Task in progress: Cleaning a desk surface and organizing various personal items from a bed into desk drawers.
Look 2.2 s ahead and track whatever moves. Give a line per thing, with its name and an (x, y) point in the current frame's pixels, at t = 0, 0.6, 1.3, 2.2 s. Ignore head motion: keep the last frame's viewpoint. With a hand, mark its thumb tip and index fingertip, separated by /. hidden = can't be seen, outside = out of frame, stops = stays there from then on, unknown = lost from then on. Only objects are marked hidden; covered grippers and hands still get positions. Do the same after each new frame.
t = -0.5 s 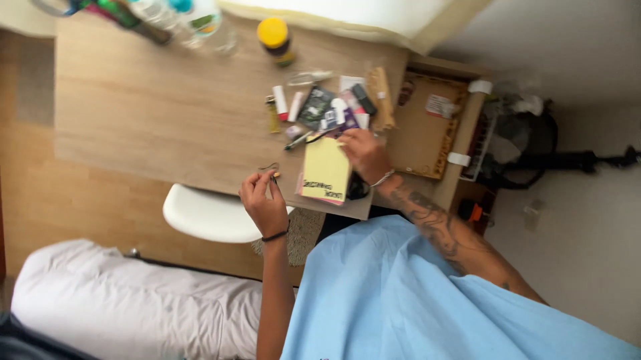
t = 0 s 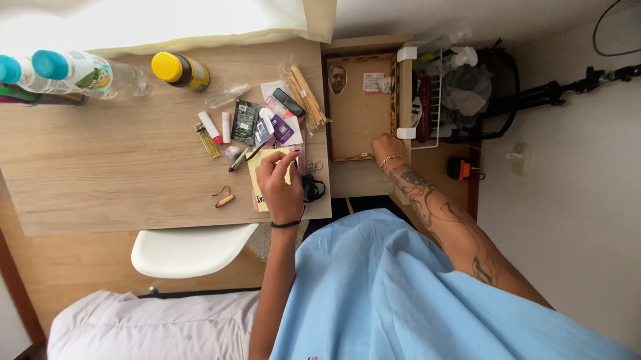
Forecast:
left hand: (292, 167)/(293, 154) (281, 164)/(281, 151) (255, 190)/(251, 180) (316, 164)/(316, 153)
right hand: (384, 147)/(385, 149) (372, 142)/(372, 145) (313, 166)/(312, 161) (370, 150)/(366, 150)

